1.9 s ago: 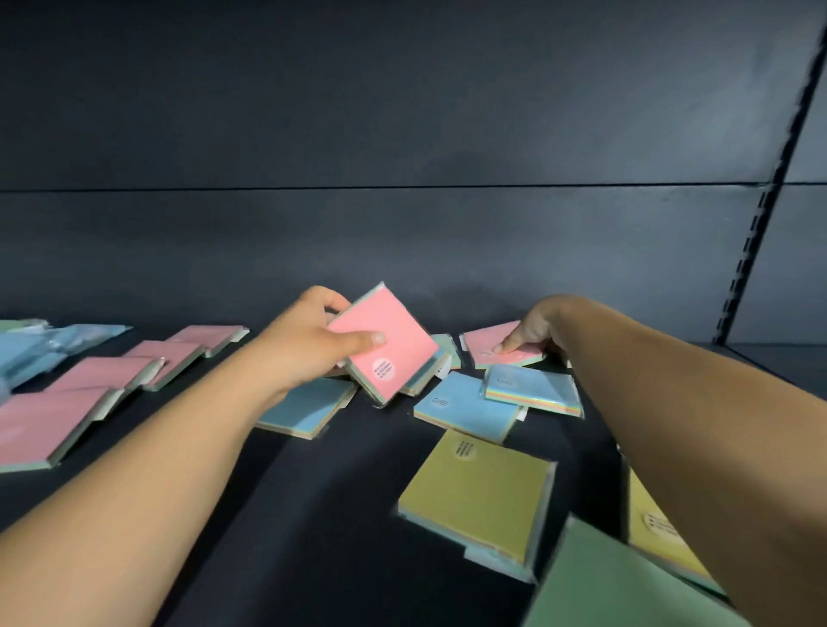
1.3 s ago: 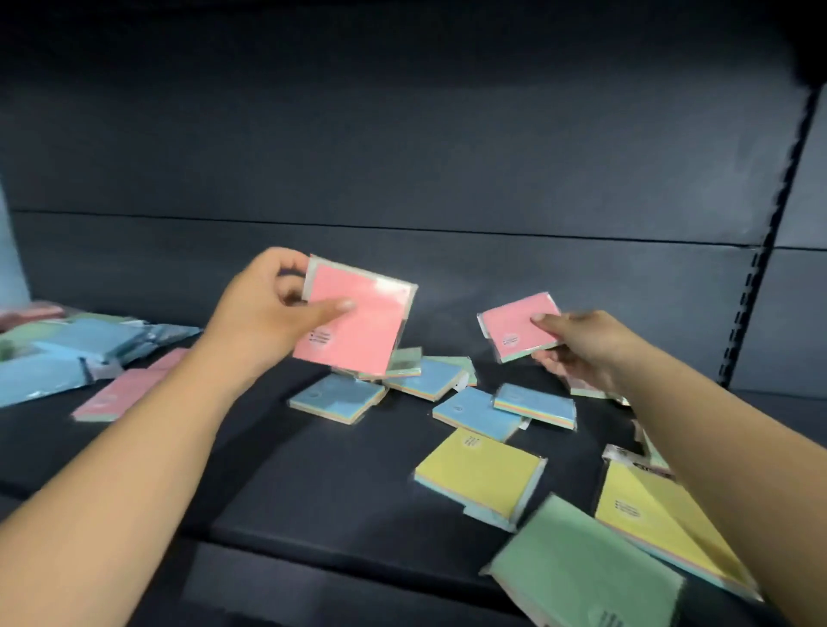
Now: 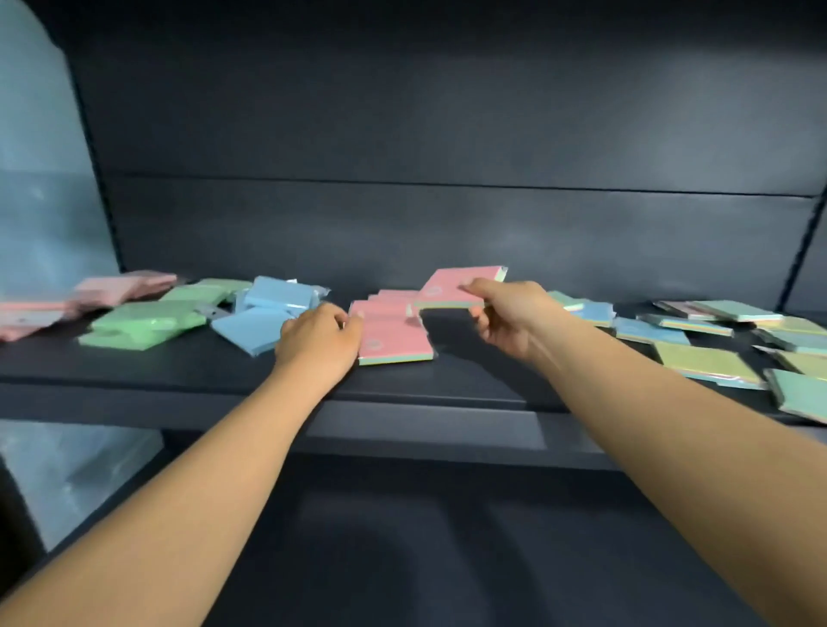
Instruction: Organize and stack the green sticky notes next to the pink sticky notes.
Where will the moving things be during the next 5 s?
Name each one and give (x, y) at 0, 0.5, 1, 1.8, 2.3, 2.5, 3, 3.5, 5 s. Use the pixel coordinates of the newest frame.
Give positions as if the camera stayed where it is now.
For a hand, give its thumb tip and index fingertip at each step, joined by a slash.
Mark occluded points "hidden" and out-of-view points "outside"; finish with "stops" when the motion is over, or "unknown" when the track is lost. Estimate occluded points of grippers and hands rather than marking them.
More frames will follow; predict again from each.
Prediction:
pink sticky note pack: (461, 287) (382, 307) stops
pink sticky note pack: (685, 309) (685, 309) (685, 309) (685, 309) (685, 309) (698, 313) (684, 305) (645, 235) (401, 272)
green sticky note pack: (734, 310) (734, 310) (734, 310) (734, 310) (734, 310) (750, 309) (766, 309) stops
left hand: (354, 306)/(346, 322) (301, 283)/(321, 313) (439, 247)/(418, 272) (715, 273)/(682, 285) (706, 288)/(662, 301) (715, 305)/(655, 305) (684, 299)/(680, 293) (659, 218)/(657, 209) (365, 321)/(347, 305)
right hand: (457, 287)/(460, 291) (435, 279)/(432, 317) (547, 270)/(567, 282) (793, 270)/(805, 281) (771, 283)/(749, 308) (774, 280)/(758, 304) (772, 281)/(822, 301) (771, 249)/(766, 279) (425, 251)/(427, 263)

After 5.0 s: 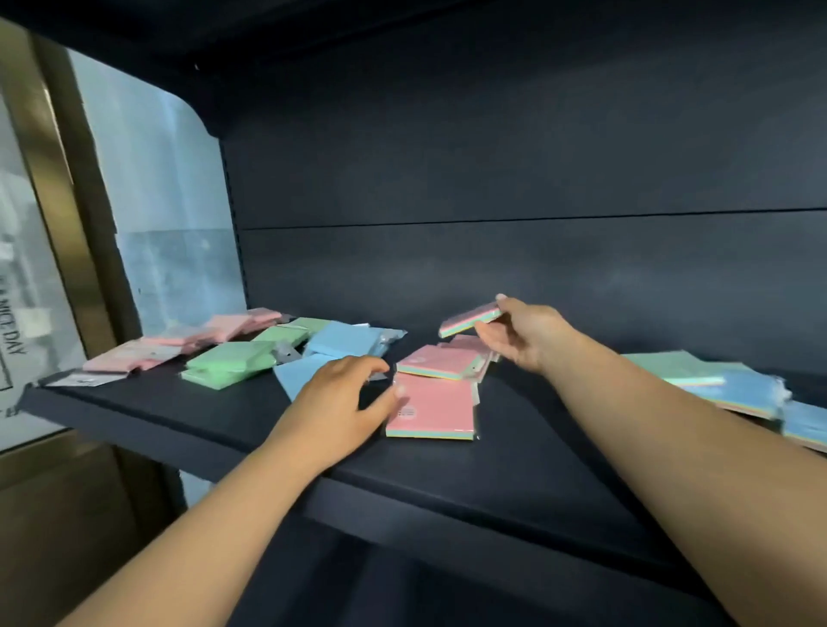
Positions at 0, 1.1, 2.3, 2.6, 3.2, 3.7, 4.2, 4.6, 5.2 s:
pink sticky note pack: (470, 318) (468, 341) stops
blue sticky note pack: (626, 403) (626, 403) (623, 412) (603, 406) (610, 411) (619, 421) (619, 421) (619, 421) (610, 384)
green sticky note pack: (672, 368) (672, 368) (672, 368) (667, 365) (709, 351) (768, 338) outside stops
yellow sticky note pack: (607, 370) (607, 370) (607, 370) (607, 370) (607, 370) (641, 372) (710, 344) outside outside
left hand: (402, 381)/(390, 360) (645, 489)/(619, 503) (644, 412)/(621, 417) (628, 410)/(599, 406) (635, 424)/(610, 396) (638, 368)/(595, 360) (717, 349)/(653, 314) (801, 358)/(756, 367) (619, 372)/(567, 351)
right hand: (492, 298)/(491, 313) outside (689, 376)/(688, 378) (660, 386)/(643, 357) (710, 347)/(697, 347) (775, 335)/(765, 327) (818, 331)/outside outside (723, 379)/(753, 400)

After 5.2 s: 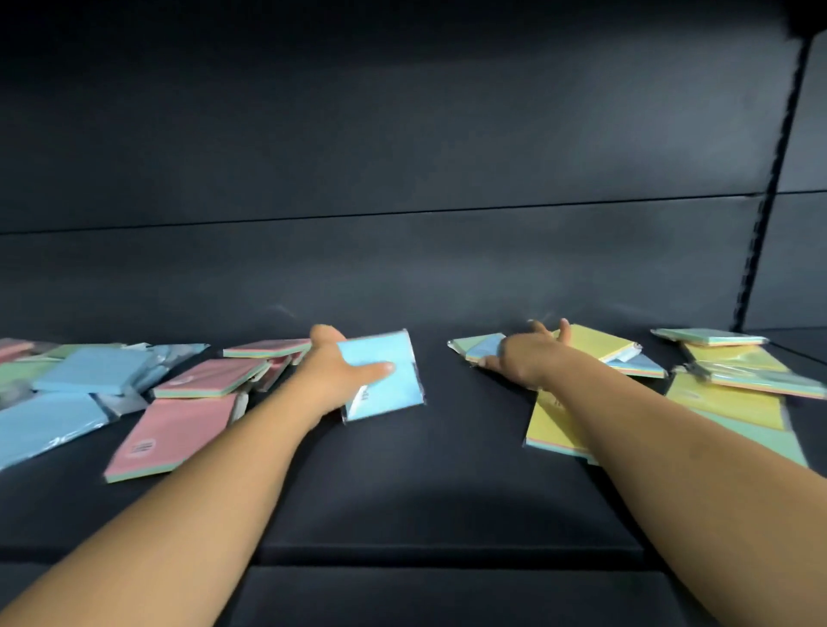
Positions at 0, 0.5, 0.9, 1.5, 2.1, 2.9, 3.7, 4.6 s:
blue sticky note pack: (381, 375) (362, 345) (391, 349) (411, 345) stops
blue sticky note pack: (488, 349) (469, 371) (492, 361) (436, 327) (391, 351) stops
blue sticky note pack: (563, 383) (563, 383) (563, 383) hidden hidden (550, 374) (700, 322) (743, 310)
left hand: (389, 362)/(346, 348) (354, 331)/(352, 329) (383, 332)/(372, 344) (378, 359)/(371, 358) (341, 412)/(339, 416) (475, 371)/(458, 406) (535, 343)/(523, 379) (628, 358)/(581, 357)
right hand: (477, 353)/(506, 366) (456, 369)/(475, 333) (489, 348)/(495, 343) (453, 323)/(444, 315) (419, 335)/(420, 340) (539, 373)/(598, 366) (711, 324)/(713, 320) (757, 306)/(751, 301)

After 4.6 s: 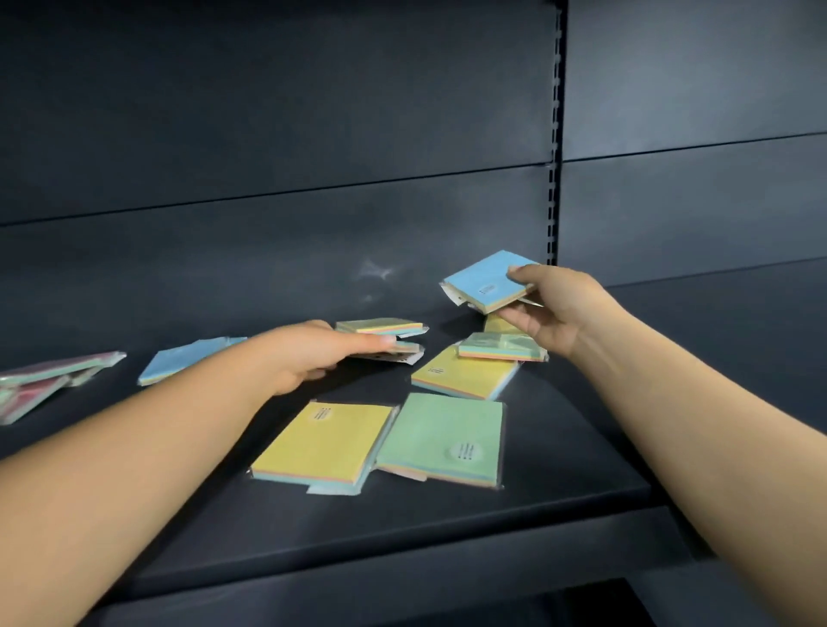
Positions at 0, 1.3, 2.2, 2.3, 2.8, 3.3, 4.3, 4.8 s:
blue sticky note pack: (492, 281) (202, 349) (105, 413) stops
blue sticky note pack: (388, 349) (133, 380) (160, 368) stops
green sticky note pack: (332, 337) (332, 337) (332, 337) (332, 337) (365, 337) (371, 323) (330, 334) (331, 331)
green sticky note pack: (292, 344) (292, 344) (292, 344) (292, 344) (306, 341) (311, 323) hidden hidden
left hand: (392, 340)/(368, 342) (121, 363)/(108, 358) (131, 352)/(140, 362) (187, 340)/(185, 359) (294, 331)/(264, 347) (300, 335)/(281, 317) (282, 300)/(277, 329) (352, 312)/(349, 344)
right hand: (503, 275)/(503, 270) (204, 331)/(212, 330) (314, 327)/(347, 338) (335, 332)/(367, 365) (370, 318)/(404, 323) (359, 331)/(384, 296) (339, 311)/(348, 326) (472, 303)/(489, 321)

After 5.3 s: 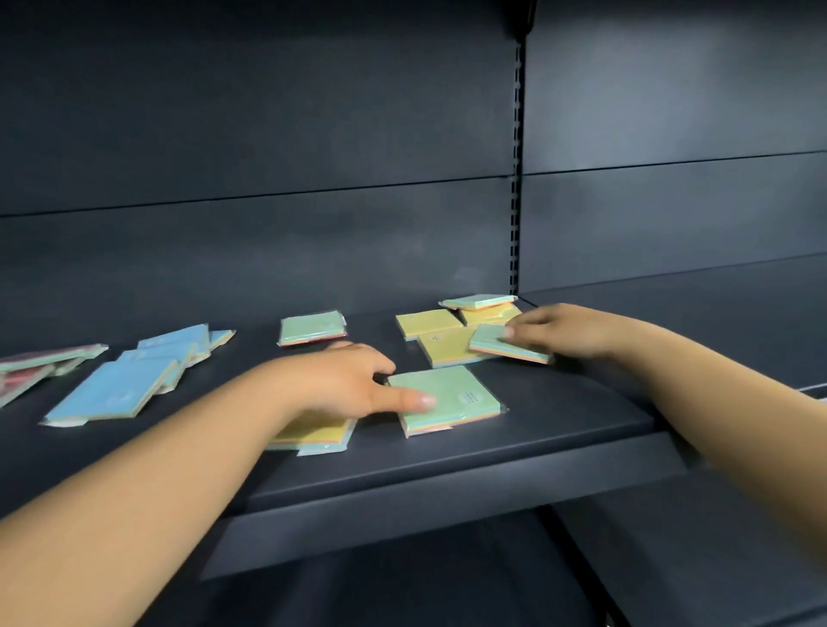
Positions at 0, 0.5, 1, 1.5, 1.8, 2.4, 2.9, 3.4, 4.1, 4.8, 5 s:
green sticky note pack: (443, 397) (383, 314) (302, 340) (301, 328) stops
green sticky note pack: (512, 343) (513, 341) (423, 316) (296, 349) stops
green sticky note pack: (478, 301) (478, 301) (478, 301) (478, 301) (478, 301) (472, 303) (442, 271) (282, 387) stops
yellow sticky note pack: (314, 430) (314, 430) (314, 430) (314, 430) (329, 416) (424, 423) (406, 408) (406, 408) (434, 394) (418, 310) (420, 306)
left hand: (439, 395)/(378, 405) (371, 313)/(356, 259) (282, 319)/(259, 319) (288, 361)/(279, 372) (328, 405)/(309, 405) (426, 361)/(393, 385) (315, 387)/(306, 400) (229, 459)/(222, 469) (457, 402)/(379, 386) (422, 305)/(402, 304) (424, 299)/(400, 302)
right hand: (498, 329)/(502, 347) (505, 349)/(515, 316) (441, 295)/(436, 286) (338, 316)/(346, 322) (434, 298)/(448, 311) (474, 288)/(506, 292) (447, 270)/(448, 264) (317, 362)/(347, 363) (507, 342)/(535, 349) (483, 309)/(504, 309) (486, 311)/(501, 307)

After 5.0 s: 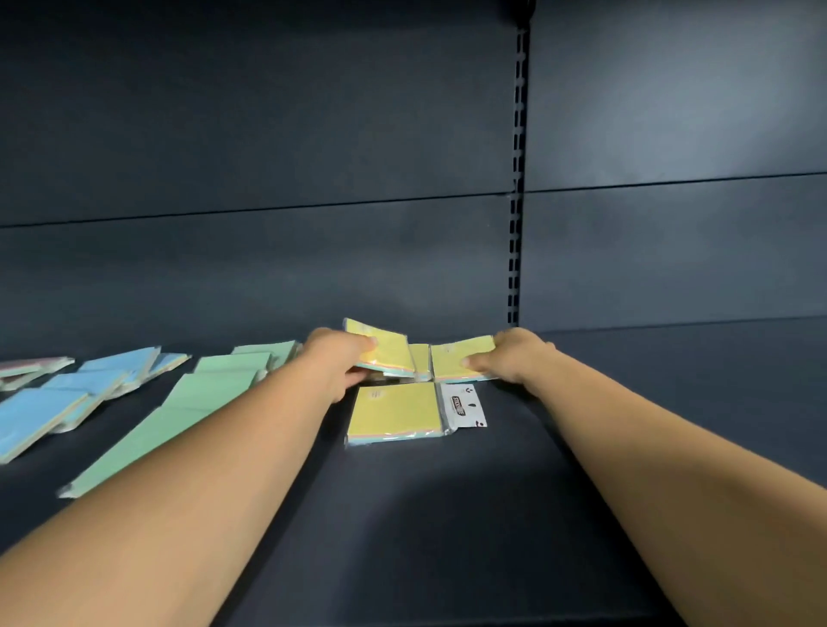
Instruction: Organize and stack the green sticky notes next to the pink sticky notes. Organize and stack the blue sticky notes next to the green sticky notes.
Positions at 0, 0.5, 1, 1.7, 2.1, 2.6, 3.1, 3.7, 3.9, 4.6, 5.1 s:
yellow sticky note pack: (379, 348) (409, 363) (393, 379) (393, 379) (393, 379) hidden hidden hidden hidden hidden hidden
yellow sticky note pack with white tag: (395, 411) (395, 411) (404, 448) (403, 423) (403, 438) (273, 578) hidden hidden hidden hidden hidden
yellow sticky note pack: (464, 358) (474, 337) (422, 350) (411, 369) (405, 381) hidden hidden hidden hidden hidden hidden
left hand: (381, 340)/(360, 339) (404, 350)/(374, 379) (423, 475)/(373, 414) (429, 451)/(386, 363) (397, 426)/(386, 374) (79, 510)/(109, 469) unknown
right hand: (461, 358)/(488, 352) (484, 328)/(487, 329) (436, 334)/(432, 333) (449, 344)/(467, 386) (458, 362)/(489, 389) (294, 463)/(330, 431) unknown

